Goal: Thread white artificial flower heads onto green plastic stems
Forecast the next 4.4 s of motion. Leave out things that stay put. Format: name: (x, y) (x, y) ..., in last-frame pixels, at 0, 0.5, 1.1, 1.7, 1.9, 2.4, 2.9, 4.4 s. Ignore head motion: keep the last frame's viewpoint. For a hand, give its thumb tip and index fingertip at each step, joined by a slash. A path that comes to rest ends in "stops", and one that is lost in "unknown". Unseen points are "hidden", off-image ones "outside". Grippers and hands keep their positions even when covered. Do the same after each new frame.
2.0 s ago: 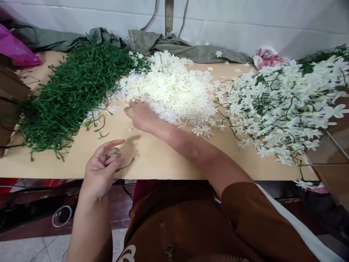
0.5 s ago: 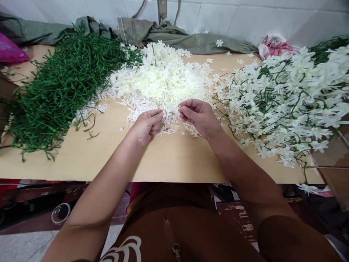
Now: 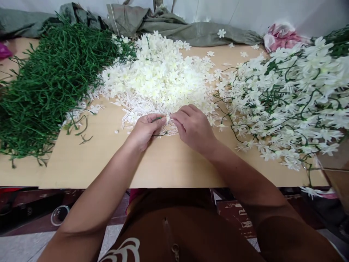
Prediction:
green plastic stem: (158, 134) (160, 134) (161, 135) (162, 135) (160, 124) (163, 128) (163, 137) (164, 141)
left hand: (173, 120)/(165, 120) (172, 121)/(160, 123) (173, 121)/(165, 124) (175, 124)/(165, 123) (176, 124)/(168, 123) (176, 125)/(169, 127) (169, 122)/(167, 130) (175, 118)/(163, 133)
right hand: (176, 118)/(172, 123) (173, 116)/(177, 116) (171, 119)/(170, 119) (169, 122)/(171, 122) (160, 132)/(168, 118) (166, 124)/(173, 128) (169, 120)/(182, 127) (166, 125)/(178, 131)

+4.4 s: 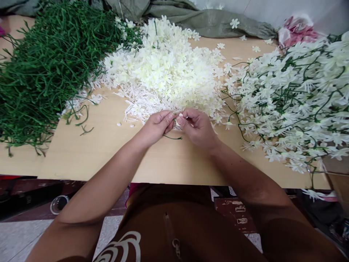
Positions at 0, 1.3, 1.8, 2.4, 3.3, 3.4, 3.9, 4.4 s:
green plastic stem: (170, 136) (172, 131) (170, 132) (147, 113) (161, 127) (162, 128) (166, 134) (166, 133)
white artificial flower head: (179, 119) (175, 114) (176, 116) (149, 95) (171, 114) (174, 115) (176, 118) (177, 120)
left hand: (184, 113)/(169, 128) (173, 113)/(168, 125) (179, 107)/(169, 124) (143, 79)/(142, 102) (171, 107)/(164, 117) (175, 110)/(166, 120) (179, 112)/(168, 124) (179, 114)/(166, 126)
right hand: (173, 119)/(184, 126) (167, 116)/(179, 123) (172, 117)/(176, 121) (172, 128)/(175, 124) (171, 120)/(173, 112) (167, 122)/(172, 114) (171, 118)/(180, 125) (171, 121)/(175, 124)

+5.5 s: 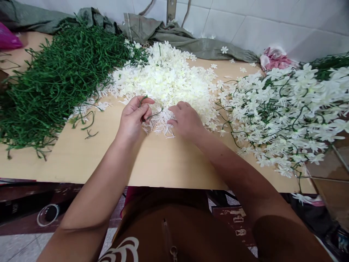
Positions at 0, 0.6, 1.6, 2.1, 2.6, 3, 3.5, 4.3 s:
green plastic stem: (149, 114) (142, 117) (156, 132) (160, 133) stops
left hand: (152, 100)/(149, 102) (140, 91)/(145, 100) (167, 109)/(163, 118) (174, 116)/(165, 116) (167, 114)/(160, 117) (169, 115)/(162, 118) stops
right hand: (171, 118)/(170, 115) (186, 110)/(193, 109) (179, 108)/(175, 110) (165, 116)/(169, 113) (172, 113)/(174, 114) (175, 111)/(171, 115) (171, 113)/(169, 117) (158, 124)/(167, 110)

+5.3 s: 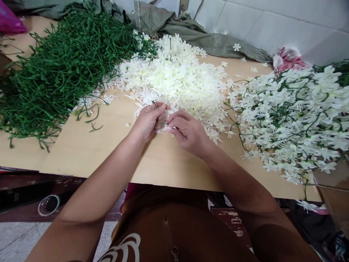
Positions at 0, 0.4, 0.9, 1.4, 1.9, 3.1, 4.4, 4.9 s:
green plastic stem: (156, 108) (172, 109) (171, 107) (170, 128) (171, 130) (170, 135) (174, 133) (210, 92)
white artificial flower head: (148, 98) hidden hidden hidden hidden (180, 134) (182, 131) hidden
white artificial flower head: (168, 127) (188, 112) (187, 110) (184, 113) (187, 112) (182, 120) (179, 118) (235, 93)
left hand: (171, 104)/(167, 109) (168, 103)/(159, 92) (171, 103)/(167, 111) (180, 111)/(174, 123) (181, 112)/(175, 123) (185, 119)/(171, 129) (186, 116)/(172, 126) (173, 99)/(172, 113)
right hand: (169, 128)/(168, 132) (181, 115)/(188, 114) (184, 114)/(186, 112) (181, 112)/(189, 118) (183, 112)/(191, 118) (176, 128)/(184, 124) (172, 124)/(183, 122) (223, 97)/(229, 100)

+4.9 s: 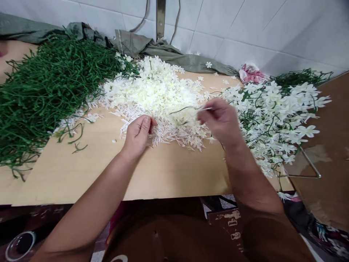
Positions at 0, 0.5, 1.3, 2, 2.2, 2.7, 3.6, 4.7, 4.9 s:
white artificial flower head: hidden hidden (153, 133) (158, 136) (159, 133) (161, 134) (168, 140) (173, 141) (175, 140)
white plastic stamen: hidden hidden hidden hidden hidden (190, 135) (187, 135) (179, 144) (181, 142)
left hand: (154, 117)/(156, 127) (90, 98)/(111, 114) (151, 136)/(154, 132) (152, 138)/(150, 138) (154, 136)/(151, 136) (156, 138)/(153, 137) (164, 142)/(161, 143) (170, 144)/(168, 146) (172, 144)/(171, 139)
right hand: (196, 113)/(202, 114) (216, 113)/(214, 109) (151, 134)/(158, 132) (183, 142)/(181, 141) (177, 138)/(172, 135) (190, 134)/(191, 134) (185, 139)/(186, 133) (175, 141)/(175, 145) (177, 140)/(177, 141)

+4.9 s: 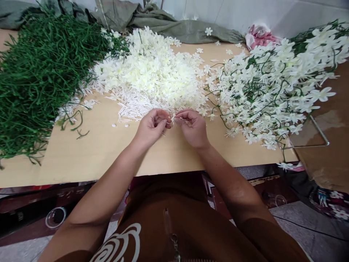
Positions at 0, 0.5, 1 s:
left hand: (170, 122)/(168, 118) (177, 124)/(170, 123) (175, 125)/(166, 131)
right hand: (175, 118)/(176, 120) (173, 122)/(175, 122) (169, 129)/(174, 123)

